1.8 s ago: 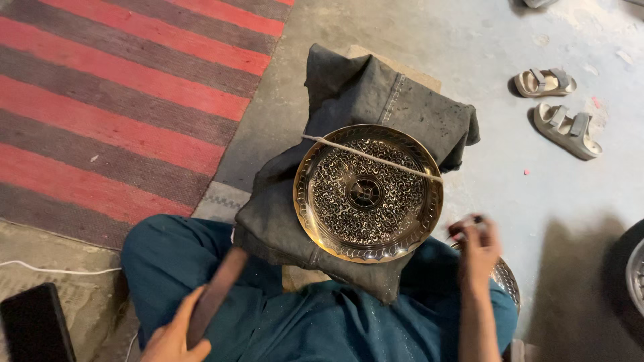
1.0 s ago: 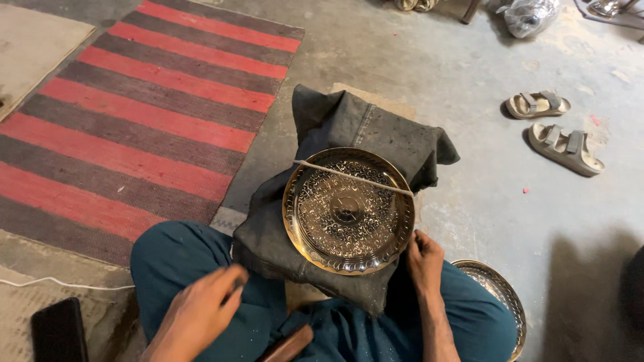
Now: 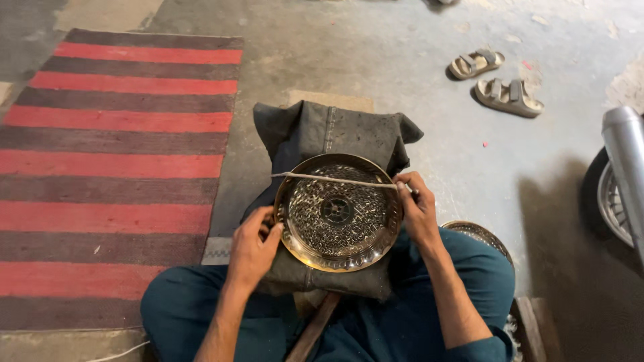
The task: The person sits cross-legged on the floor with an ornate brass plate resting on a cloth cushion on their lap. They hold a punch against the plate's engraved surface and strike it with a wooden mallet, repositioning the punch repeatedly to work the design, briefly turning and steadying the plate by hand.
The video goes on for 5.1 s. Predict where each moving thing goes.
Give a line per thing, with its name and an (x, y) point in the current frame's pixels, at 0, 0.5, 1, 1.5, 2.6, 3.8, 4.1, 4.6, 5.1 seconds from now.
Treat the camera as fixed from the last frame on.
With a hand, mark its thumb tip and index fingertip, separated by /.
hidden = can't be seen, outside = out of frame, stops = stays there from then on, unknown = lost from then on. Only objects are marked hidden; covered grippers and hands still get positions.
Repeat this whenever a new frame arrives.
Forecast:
wooden mallet stick: (313, 330) (313, 330) (313, 330) (313, 330) (313, 330) (313, 330) (305, 341) (271, 349) (185, 340)
small metal punch: hidden hidden hidden hidden hidden hidden (344, 246) (307, 230) (290, 232)
white cord: (338, 180) (339, 186) (340, 192) (344, 191) (336, 189) (329, 194) stops
left hand: (282, 225)/(277, 209) (275, 168)/(273, 164) (272, 159)/(275, 169) (278, 155)/(279, 170) (282, 178)/(278, 182) (245, 218)/(243, 209) (293, 337)/(291, 318) outside/(264, 332) (196, 360)/(186, 322)
right hand: (400, 182)/(393, 183) (405, 176)/(393, 186) (403, 163)/(403, 184) (401, 165)/(400, 183) (336, 93)/(335, 91) (385, 173)/(386, 164) (349, 240)/(344, 229) (303, 240)/(300, 230) (292, 242)/(286, 229)

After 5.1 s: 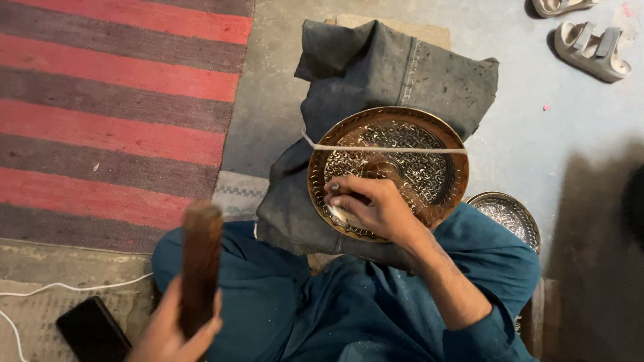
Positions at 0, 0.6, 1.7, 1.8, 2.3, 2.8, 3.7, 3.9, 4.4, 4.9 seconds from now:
wooden mallet stick: (199, 282) (266, 222) (272, 184) (274, 174) (287, 183) (263, 261) (271, 239) (269, 244) (249, 278) (265, 246)
small metal punch: (333, 189) (335, 191) (357, 192) (357, 191) (377, 188) (325, 188) (326, 194) (327, 197) (348, 187) (335, 190)
left hand: (213, 308)/(201, 267) (264, 250)/(253, 194) (271, 197)/(311, 144) (271, 185)/(315, 141) (274, 206)/(300, 145) (286, 282)/(259, 245) (269, 260)/(258, 213) (268, 260)/(258, 216) (274, 280)/(250, 258) (276, 264)/(257, 233)
right hand: (334, 202)/(329, 186) (338, 201)/(332, 187) (351, 197)/(355, 183) (352, 196)/(357, 184) (373, 190)/(377, 180) (332, 201)/(324, 184) (331, 208)/(323, 194) (332, 211)/(322, 199) (350, 198)/(344, 181) (337, 202)/(335, 185)

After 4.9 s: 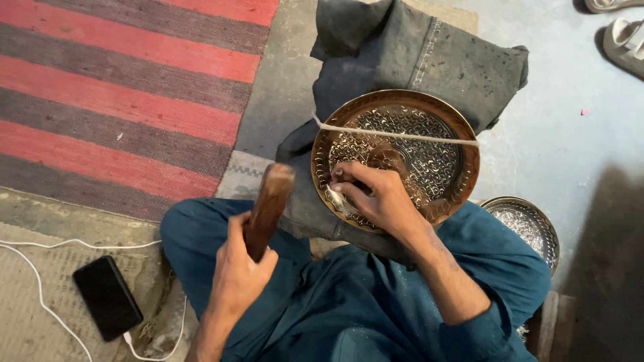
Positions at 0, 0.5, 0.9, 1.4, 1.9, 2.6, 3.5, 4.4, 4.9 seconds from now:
wooden mallet stick: (261, 227) (259, 202) (256, 197) (243, 227) (263, 233) (261, 204) (259, 196) (259, 185) (261, 193)
small metal punch: (335, 176) (338, 178) (337, 177) (356, 166) (340, 172) (343, 175) (341, 168) stops
left hand: (270, 246)/(253, 213) (258, 218)/(263, 169) (257, 213)/(261, 166) (258, 248)/(241, 215) (270, 257)/(252, 217) (260, 220)/(265, 172) (262, 210)/(259, 164) (257, 206)/(247, 163) (272, 215)/(248, 161)
right hand: (336, 189)/(336, 172) (338, 189)/(336, 172) (339, 189)/(338, 173) (354, 181)/(349, 157) (342, 185)/(338, 167) (342, 184)/(339, 167) (343, 181)/(339, 161) stops

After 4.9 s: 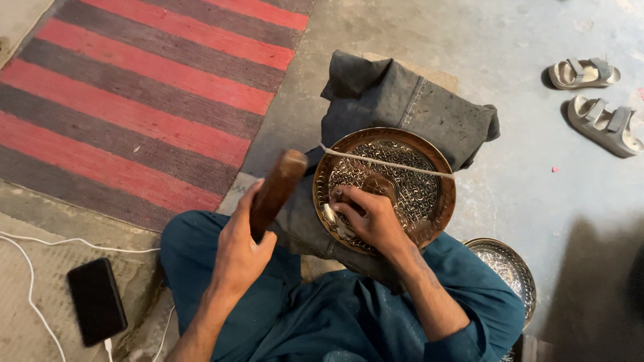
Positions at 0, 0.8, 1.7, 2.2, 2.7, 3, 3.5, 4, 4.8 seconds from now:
wooden mallet stick: (265, 209) (263, 210) (253, 212) (264, 214) (266, 205) (267, 194) (273, 197) (267, 205) (268, 205)
left hand: (272, 231)/(257, 181) (261, 225)/(271, 181) (255, 232)/(242, 191) (258, 236)/(260, 190) (260, 218)/(275, 174) (263, 216)/(272, 169) (267, 216)/(270, 173) (262, 215)/(274, 177) (267, 216)/(271, 173)

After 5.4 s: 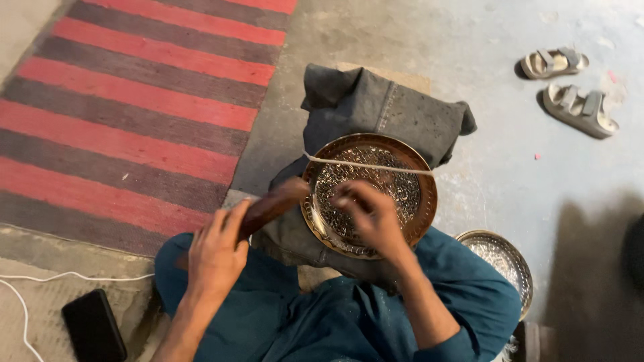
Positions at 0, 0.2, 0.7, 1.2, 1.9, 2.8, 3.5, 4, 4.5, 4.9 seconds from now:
wooden mallet stick: (247, 221) (228, 241) (239, 264) (258, 236) (257, 222) (258, 220) (259, 219) (256, 218) (255, 214) (257, 221)
small metal punch: (339, 196) (367, 189) (328, 198) stops
left hand: (244, 239)/(245, 198) (239, 261)/(223, 229) (254, 282)/(234, 249) (256, 262)/(247, 216) (253, 233)/(263, 193) (257, 230)/(256, 188) (258, 229)/(255, 190) (254, 227)/(257, 192) (257, 229)/(253, 189) (253, 235)/(258, 195)
right hand: (344, 200)/(340, 187) (373, 192)/(372, 177) (331, 209)/(327, 194) (329, 209)/(327, 195) (332, 209)/(328, 199) (331, 207)/(327, 194) stops

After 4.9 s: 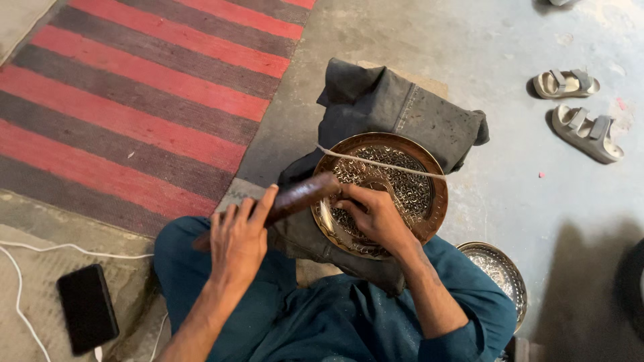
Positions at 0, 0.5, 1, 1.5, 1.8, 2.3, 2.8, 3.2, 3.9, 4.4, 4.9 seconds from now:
wooden mallet stick: (266, 211) (270, 214) (234, 232) (199, 247) (208, 249) (245, 236) (286, 197) (276, 200) (262, 197) (270, 195) (276, 192)
small metal punch: (337, 196) (344, 199) (399, 201) (369, 227) (353, 212) (345, 209) (346, 209) (345, 209) (342, 210) stops
left hand: (260, 226)/(269, 185) (265, 228)/(272, 188) (241, 255)/(225, 217) (208, 267)/(193, 243) (215, 270)/(201, 243) (248, 263)/(240, 226) (274, 218)/(293, 170) (263, 211)/(291, 170) (260, 205)/(288, 171) stops
right hand: (340, 204)/(335, 188) (340, 204)/(336, 191) (403, 196)/(406, 185) (375, 233)/(377, 218) (350, 221)/(350, 208) (339, 218)/(342, 205) stops

